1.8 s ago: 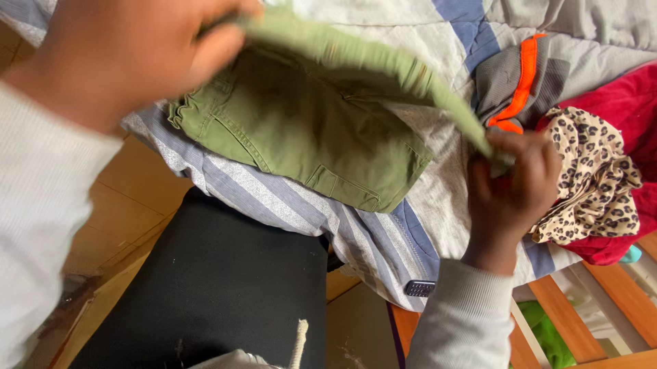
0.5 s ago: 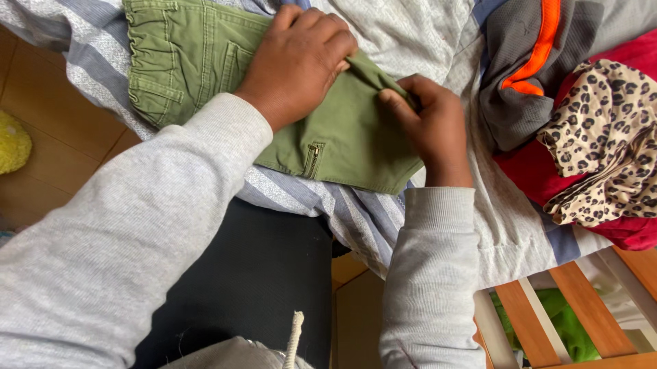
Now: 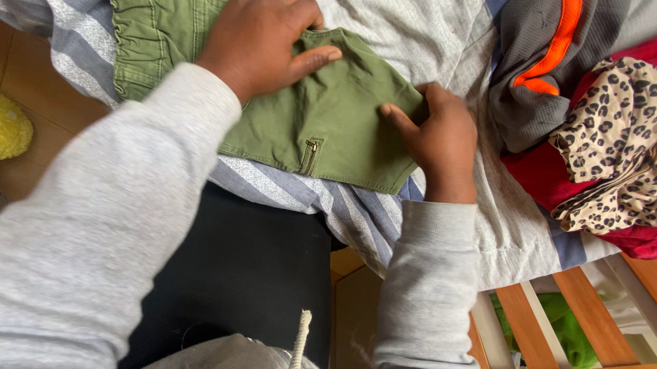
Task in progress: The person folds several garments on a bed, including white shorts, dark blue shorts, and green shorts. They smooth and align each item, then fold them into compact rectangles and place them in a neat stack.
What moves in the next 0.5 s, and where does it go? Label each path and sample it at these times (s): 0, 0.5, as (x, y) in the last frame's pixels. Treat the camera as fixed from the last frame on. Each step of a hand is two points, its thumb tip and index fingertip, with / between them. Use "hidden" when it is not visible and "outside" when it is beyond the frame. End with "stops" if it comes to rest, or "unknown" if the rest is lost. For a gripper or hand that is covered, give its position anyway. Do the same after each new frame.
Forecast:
green cargo shorts: (287, 108) (340, 94)
right hand: (385, 109)/(415, 96) (461, 91)/(491, 76)

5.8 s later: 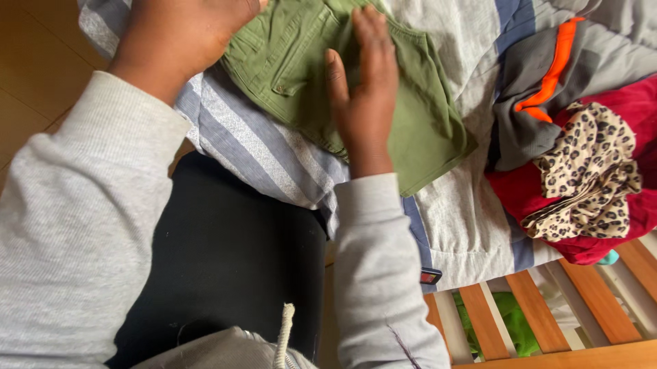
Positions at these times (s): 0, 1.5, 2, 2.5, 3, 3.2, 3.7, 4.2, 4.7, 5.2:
green cargo shorts: (339, 92) (584, 50) (366, 96) (367, 82) (371, 45) (371, 45) (371, 45) (371, 45) (371, 45) (326, 37)
left hand: outside (467, 96)/(512, 3) (334, 112)/(327, 84) (331, 80)/(314, 66) (389, 60)/(419, 16) (382, 62)/(411, 7) (384, 62)/outside (381, 64)/(402, 7) (377, 57)/outside (315, 31)/outside
right hand: (328, 52)/(357, 9) (538, 165)/(553, 152) (389, 146)/(382, 133) (388, 133)/(379, 123) (404, 53)/(438, 19) (396, 56)/(430, 22) (389, 52)/(432, 22) (388, 56)/(431, 29) (381, 53)/(416, 24) (361, 22)/outside

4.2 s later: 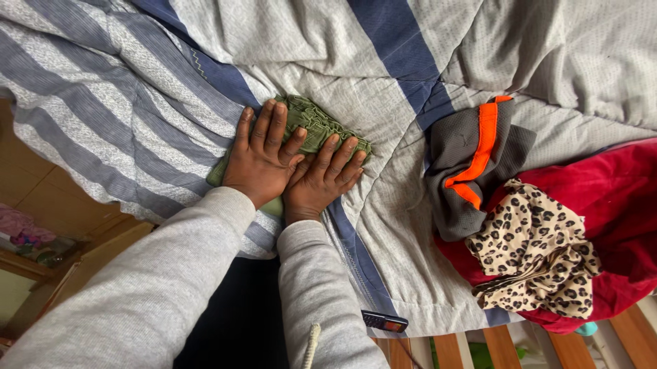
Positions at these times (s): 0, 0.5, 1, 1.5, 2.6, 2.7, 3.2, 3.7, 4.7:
green cargo shorts: (305, 138) (305, 138) (255, 141) (250, 160) (297, 119) (298, 113) (308, 111) (305, 113) (308, 126)
left hand: (304, 157)/(299, 132) (299, 153)/(294, 123) (226, 156)/(224, 106) (206, 241)/(240, 233) (291, 77)/(305, 56) (296, 69)/(306, 39) (308, 51)/(303, 41) (303, 51)/(294, 37) (332, 87)/(334, 84)
right hand: (304, 155)/(334, 138) (301, 151)/(325, 132) (270, 141)/(297, 122) (336, 219)/(330, 172) (333, 159)/(346, 143) (343, 152)/(352, 138) (368, 144)/(391, 145) (372, 136)/(379, 138) (364, 145)/(368, 150)

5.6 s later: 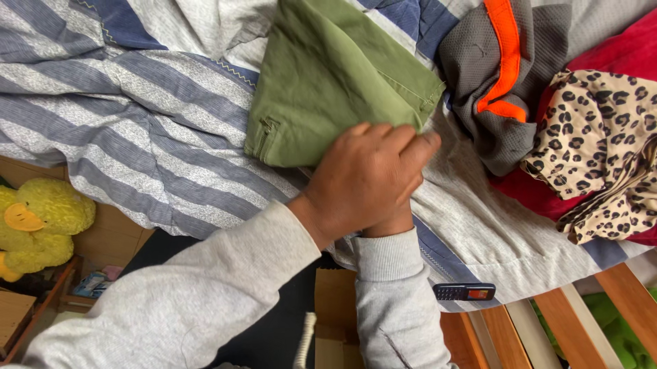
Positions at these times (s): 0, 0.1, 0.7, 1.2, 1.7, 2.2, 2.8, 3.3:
green cargo shorts: (334, 87) (338, 84) (346, 94) (342, 102) (350, 105) (358, 106) (335, 81) (335, 81)
left hand: (421, 167)/(433, 131) (419, 175)/(434, 139) (319, 73)/(265, 5) (318, 71)/(274, 11) (337, 45)/(318, 2) (353, 67)/(342, 14) (375, 88)/(390, 45) (366, 86)/(353, 15)
right hand: (408, 130)/(387, 104) (405, 126)/(384, 102) (402, 113)/(383, 91) (455, 148)/(425, 114) (395, 164)/(392, 156) (429, 116)/(435, 111) (377, 112)/(397, 80) (371, 97)/(416, 74)

